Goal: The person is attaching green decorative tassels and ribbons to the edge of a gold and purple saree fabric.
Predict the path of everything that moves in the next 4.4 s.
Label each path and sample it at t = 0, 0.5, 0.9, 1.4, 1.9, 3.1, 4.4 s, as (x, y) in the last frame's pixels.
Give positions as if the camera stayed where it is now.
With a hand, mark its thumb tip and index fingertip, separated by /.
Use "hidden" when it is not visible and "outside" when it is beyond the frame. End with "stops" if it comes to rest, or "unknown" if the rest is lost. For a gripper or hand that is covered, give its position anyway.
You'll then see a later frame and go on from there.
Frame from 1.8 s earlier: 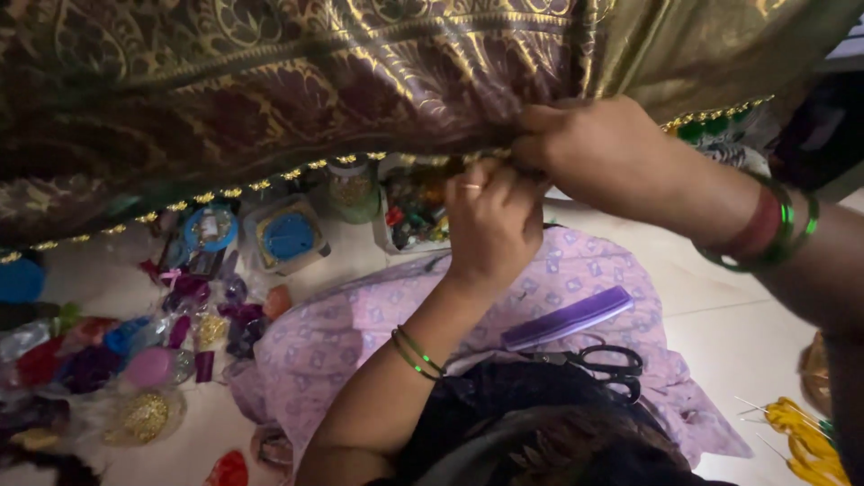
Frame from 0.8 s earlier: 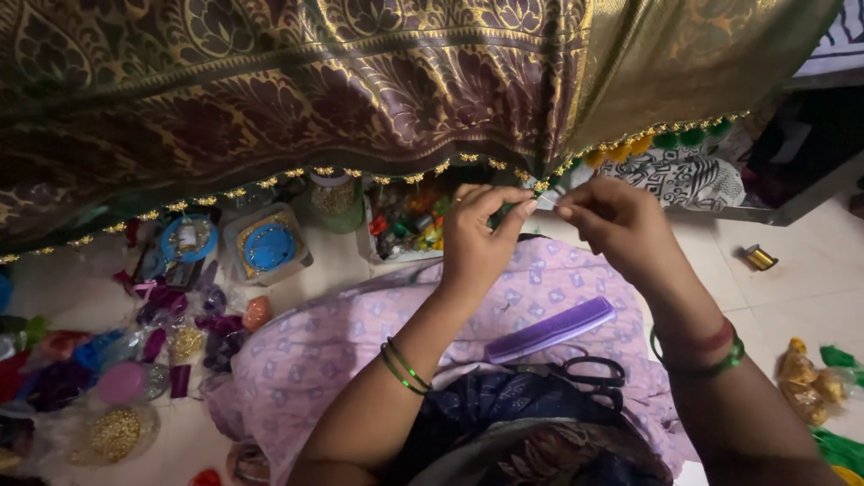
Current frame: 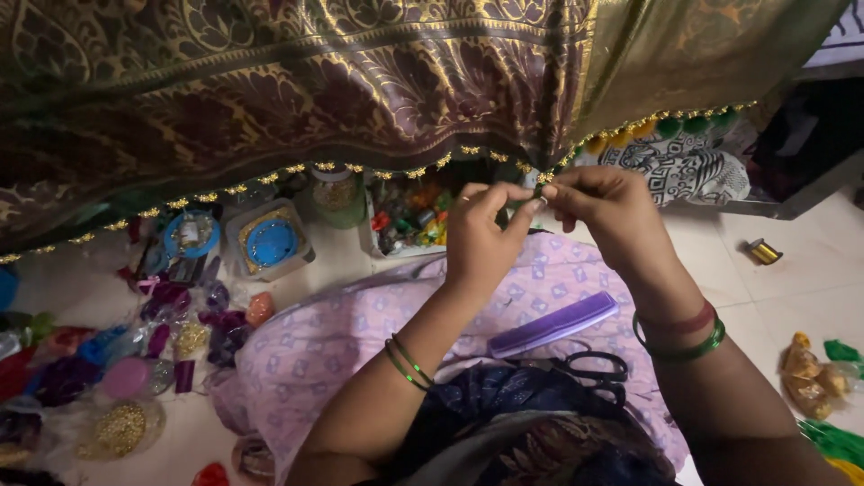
green thread tassel: (518, 208) (529, 215) (530, 227) (523, 215) (527, 205) (526, 236) (538, 216)
left hand: (536, 204)/(526, 195) (516, 170)/(519, 189) (532, 203)/(525, 195) (515, 184)/(506, 181) (539, 207)/(530, 203) (527, 200)/(521, 198) (538, 209)/(544, 188)
right hand: (549, 193)/(545, 196) (555, 189)/(553, 193) (553, 190)/(553, 195) (549, 191)/(549, 194) (547, 189)/(549, 190) (545, 203)/(523, 188) (556, 208)/(555, 203)

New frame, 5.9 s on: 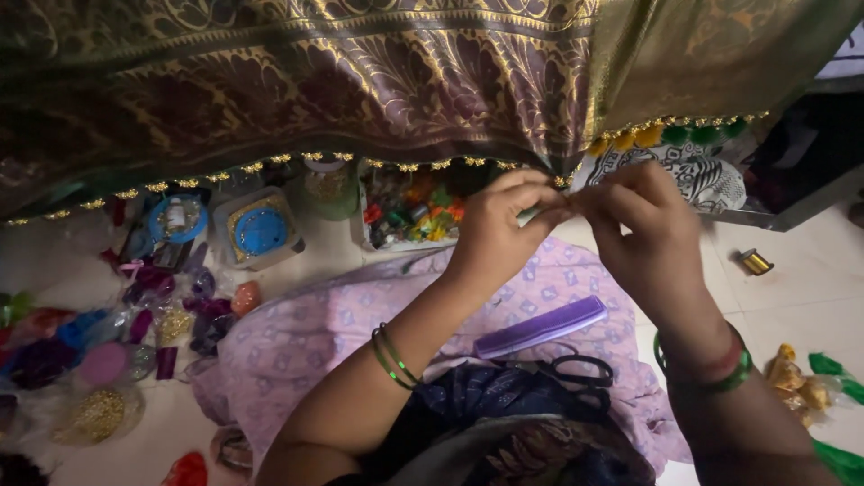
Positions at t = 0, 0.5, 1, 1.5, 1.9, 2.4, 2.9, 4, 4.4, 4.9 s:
green thread tassel: (547, 211) (536, 237) (555, 205) (560, 222) (542, 213) (532, 210) (534, 200) (508, 199) (521, 205) (518, 202)
black-handled scissors: (556, 371) (556, 371) (556, 371) (556, 371) (556, 371) (560, 376) (624, 403) (648, 287) (675, 251) (637, 222)
left hand: (566, 215)/(563, 197) (548, 202)/(541, 200) (565, 206)/(559, 199) (550, 191)/(547, 193) (539, 215)/(533, 216) (546, 183)/(540, 185) (545, 184)/(538, 187) (512, 179)/(506, 175) (540, 173)/(546, 177) (523, 190)/(530, 195)
right hand: (588, 204)/(584, 196) (569, 203)/(556, 190) (585, 213)/(581, 192) (609, 198)/(628, 197) (574, 227)/(580, 225) (583, 384)/(564, 359) (650, 426)/(623, 400) (648, 331)/(667, 329) (685, 316)/(716, 300) (641, 277)/(674, 239)

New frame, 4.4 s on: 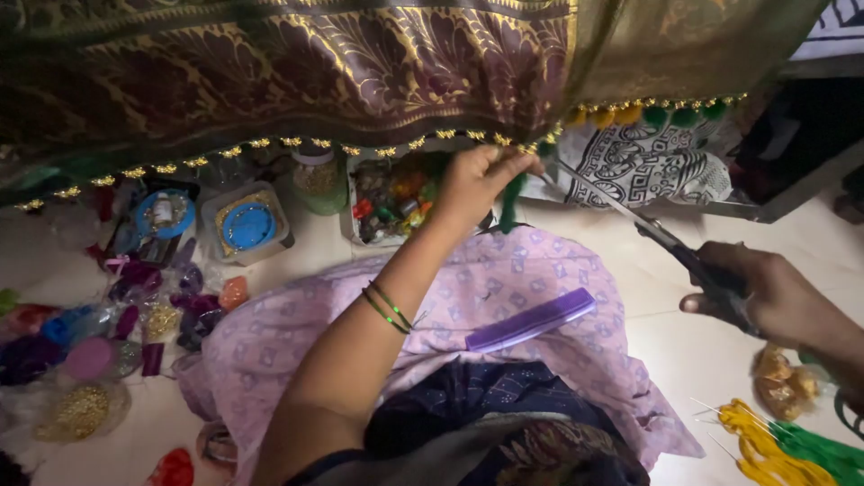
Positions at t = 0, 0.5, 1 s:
black-handled scissors: (661, 236) (626, 206) (613, 203)
left hand: (530, 162)/(536, 167) (514, 180)/(520, 185) (517, 184)/(527, 186)
right hand: (672, 303)/(701, 287) (629, 263)/(660, 227) (618, 259)/(645, 226)

